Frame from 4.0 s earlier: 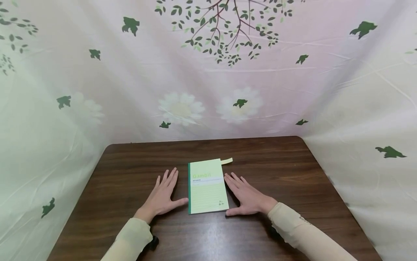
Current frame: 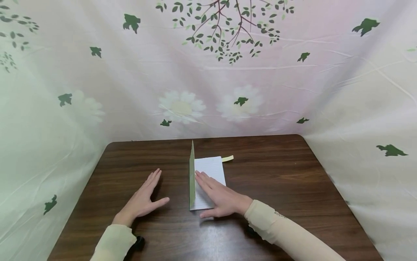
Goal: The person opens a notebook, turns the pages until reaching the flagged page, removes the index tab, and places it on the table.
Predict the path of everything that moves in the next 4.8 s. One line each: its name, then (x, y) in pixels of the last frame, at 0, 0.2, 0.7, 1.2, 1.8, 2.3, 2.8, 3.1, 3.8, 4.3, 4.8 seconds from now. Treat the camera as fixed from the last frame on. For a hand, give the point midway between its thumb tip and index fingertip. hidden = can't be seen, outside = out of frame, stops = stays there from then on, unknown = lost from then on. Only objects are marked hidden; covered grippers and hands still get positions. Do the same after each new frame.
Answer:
light green notebook: (205, 183) (205, 182) (201, 182) hidden hidden (193, 182) (190, 182) (190, 183) (190, 184) hidden hidden
left hand: (166, 186) (163, 183) (165, 173) (171, 177) (170, 178) (162, 179) (160, 184) (160, 186) (162, 192) unknown
right hand: (200, 198) (197, 200) (192, 208) unknown

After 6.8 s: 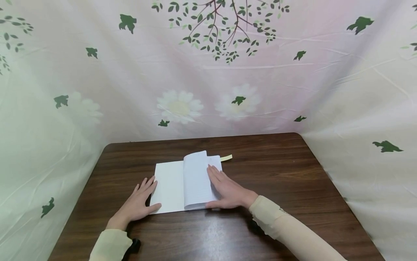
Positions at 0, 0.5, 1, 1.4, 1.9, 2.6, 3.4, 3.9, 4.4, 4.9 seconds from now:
left hand: (160, 194) (159, 194) (156, 193) (154, 193) (154, 192) (149, 189) (152, 194) (153, 195) stops
right hand: (209, 188) (200, 186) (193, 189) (188, 189) (185, 197) unknown

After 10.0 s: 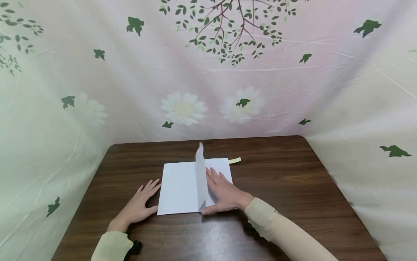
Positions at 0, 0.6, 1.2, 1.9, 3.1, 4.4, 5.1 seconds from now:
right hand: (205, 193) (198, 199) unknown

